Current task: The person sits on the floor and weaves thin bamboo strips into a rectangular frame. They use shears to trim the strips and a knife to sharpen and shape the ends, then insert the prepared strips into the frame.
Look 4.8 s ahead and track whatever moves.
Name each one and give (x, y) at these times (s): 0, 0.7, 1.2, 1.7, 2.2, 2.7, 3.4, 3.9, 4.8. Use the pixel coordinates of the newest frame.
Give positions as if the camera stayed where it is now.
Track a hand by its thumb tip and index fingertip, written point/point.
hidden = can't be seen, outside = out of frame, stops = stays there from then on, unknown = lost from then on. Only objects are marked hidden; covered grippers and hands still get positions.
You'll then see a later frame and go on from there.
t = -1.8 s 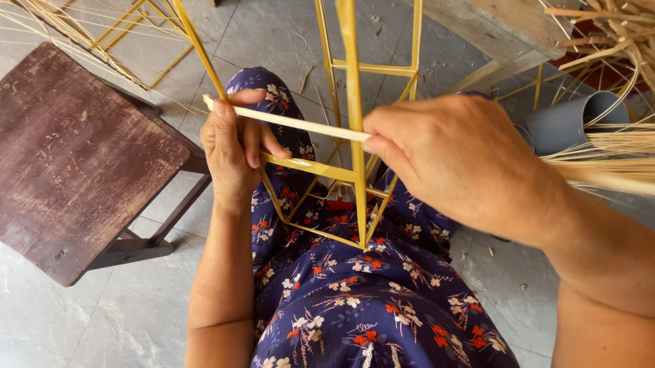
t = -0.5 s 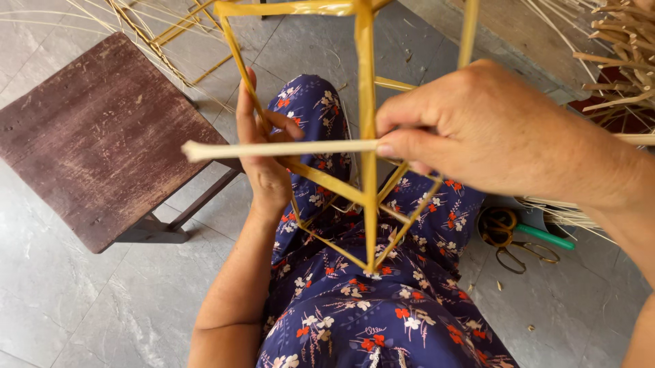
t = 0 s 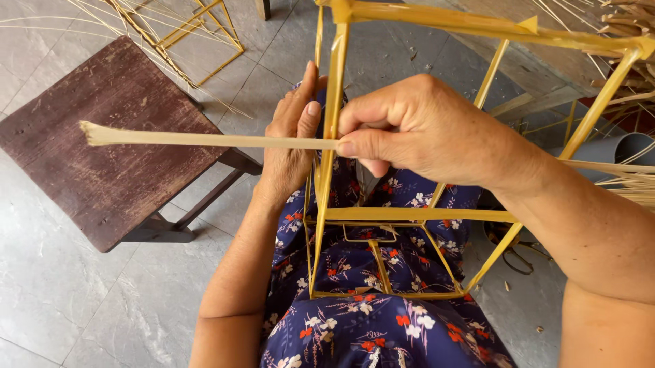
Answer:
yellow rectangular wire frame: (425, 164) (454, 148) (421, 151) (421, 153) (445, 153) (457, 127) (483, 125) (454, 133) (404, 138)
bunch of pale flat bamboo strips: (353, 146) (362, 125) (471, 129) (473, 123) (462, 134) (476, 116) (444, 119) (424, 141) (449, 129)
left hand: (316, 104)/(310, 64) (341, 99)/(358, 73) (306, 99)/(331, 84) (320, 101)/(338, 77) (338, 114)/(351, 73) (385, 47)/outside (462, 94)/(477, 51) (375, 113)/(390, 79) (305, 118)/(325, 90)
right hand: (338, 147)/(348, 163) (363, 123)/(350, 123) (546, 142)/(540, 135) (545, 129)/(526, 128) (574, 142)/(557, 139) (568, 122)/(549, 117) (458, 112)/(448, 119) (474, 154)/(462, 136) (543, 130)/(544, 117)

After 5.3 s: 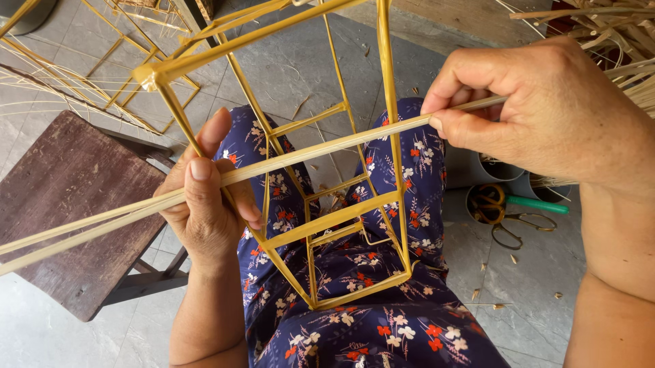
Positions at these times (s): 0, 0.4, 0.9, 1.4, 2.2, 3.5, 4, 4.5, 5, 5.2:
yellow rectangular wire frame: (302, 169) (321, 155) (316, 107) (323, 127) (307, 112) stops
bunch of pale flat bamboo strips: (343, 143) (411, 42) outside (298, 22) (284, 27) (312, 109) (303, 116) (300, 131) (310, 138) (304, 143)
left hand: (192, 167)/(223, 136) (250, 132)/(241, 88) (278, 46)/(289, 34) (278, 76)/(283, 76) (280, 24)/(280, 18) (272, 150)/(286, 156) (279, 156)/(292, 164) (286, 158)/(298, 164) (297, 161)/(307, 164) (294, 158)/(306, 160)
right hand: (437, 118)/(436, 109) (485, 32)/(477, 32) outside (308, 11)/(313, 14) (290, 31)/(292, 17) (490, 104)/(516, 63) (463, 159)/(454, 147) (536, 219)/(530, 217) (513, 234)/(514, 221) (523, 233)/(521, 220)

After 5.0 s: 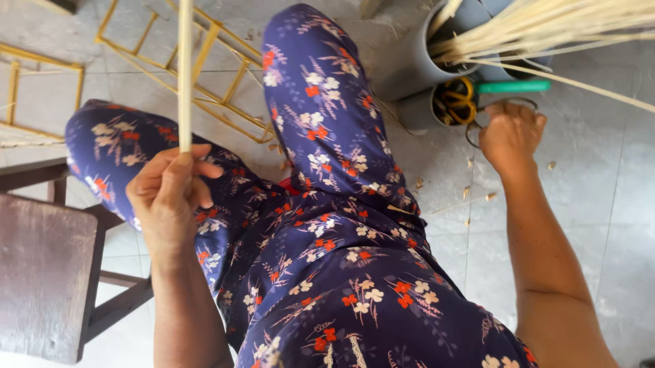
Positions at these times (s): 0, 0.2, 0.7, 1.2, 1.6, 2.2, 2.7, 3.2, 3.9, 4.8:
bunch of pale flat bamboo strips: (185, 118) (179, 128) (190, 130) (194, 126) (199, 122) (203, 123) (202, 132) (224, 143) (222, 153) (226, 154)
large metal shears: (486, 121) (477, 129) (477, 139) (439, 182) (216, 224) (227, 242) (53, 270) (81, 246) (91, 245) (106, 233)
left hand: (180, 154)/(200, 151) (175, 153)/(196, 147) (182, 147)/(205, 141) (190, 142)/(208, 133) (194, 138)/(209, 128) (195, 141)/(214, 135) (197, 144)/(217, 140) (217, 157)/(235, 164) (213, 164)/(236, 171) (221, 166)/(226, 172)
right hand: (489, 128)/(488, 112) (501, 121)/(497, 106) (537, 135)/(554, 139) (532, 146)/(516, 143) (380, 149)/(381, 138) (365, 155)/(317, 132) (349, 160)/(332, 125) (283, 205)/(269, 148) (268, 204)/(248, 162) (279, 195)/(268, 154)

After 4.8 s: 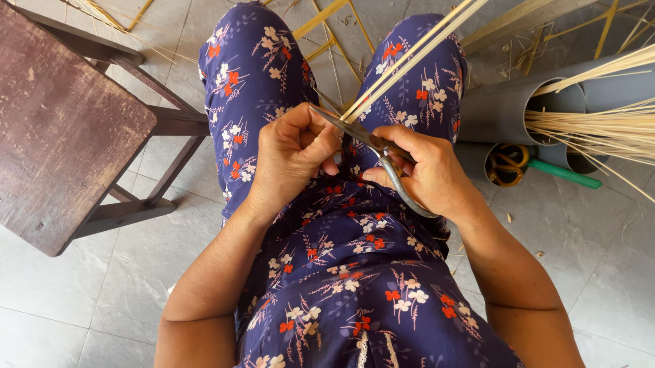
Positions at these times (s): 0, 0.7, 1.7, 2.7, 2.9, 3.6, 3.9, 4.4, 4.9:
bunch of pale flat bamboo strips: (346, 119) (354, 120) (341, 130) (363, 125) (373, 130) (372, 135) (378, 138) (384, 143) (361, 166)
large metal shears: (379, 146) (381, 147) (381, 146) (396, 149) (397, 146) (402, 152) (403, 154) (409, 157) (415, 152)
left hand: (337, 128)/(334, 136) (344, 130)/(348, 131) (355, 140)/(358, 140) (353, 136)/(367, 151) (369, 138)/(381, 148) (369, 142)/(384, 155) (374, 146)/(385, 164) (379, 147)/(391, 164) (371, 146)/(384, 163)
right hand: (365, 179)/(374, 136) (367, 172)/(377, 140) (371, 167)/(376, 142) (385, 170)/(396, 144) (389, 175)/(400, 137) (397, 173)/(406, 146) (407, 163)/(406, 144) (408, 177)/(415, 151) (403, 180)/(411, 147)

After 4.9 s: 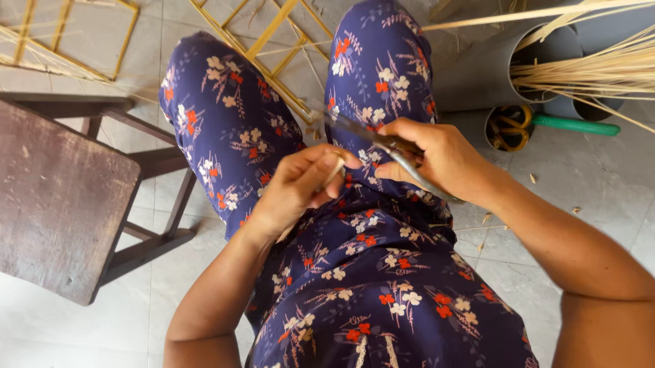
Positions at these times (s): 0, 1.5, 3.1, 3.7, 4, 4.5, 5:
bunch of pale flat bamboo strips: (330, 176) outside hidden outside outside outside outside
large metal shears: (389, 145) (548, 4) outside outside outside outside outside
left hand: (334, 154)/(354, 167) outside unknown
right hand: (382, 177)/(384, 141) (496, 14)/outside outside outside outside outside outside

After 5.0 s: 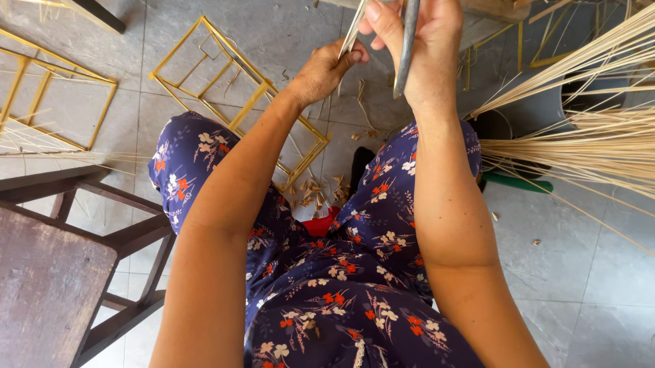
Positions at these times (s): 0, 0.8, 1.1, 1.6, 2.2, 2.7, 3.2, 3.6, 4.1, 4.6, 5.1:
bunch of pale flat bamboo strips: (353, 36) (350, 36) (344, 41) (357, 32) (362, 8) outside (374, 88) (248, 199) (252, 204) (245, 233) (249, 249)
large metal shears: (408, 31) (388, 28) (375, 29) (391, 16) outside outside outside (294, 155) (330, 172) (358, 223) (325, 225)
left hand: (364, 51)/(368, 50) (374, 46)/(365, 51) (369, 45)/(358, 57) (367, 52)/(360, 56) (373, 52)/(361, 62) (387, 37)/(389, 19) (262, 176)/(260, 158) (231, 238)/(237, 193) (251, 221)/(259, 185) (240, 253)/(258, 230) (248, 265)/(264, 239)
right hand: (373, 6)/outside outside/(356, 2) (344, 11)/(348, 12) (357, 8)/outside (356, 2)/outside outside unknown

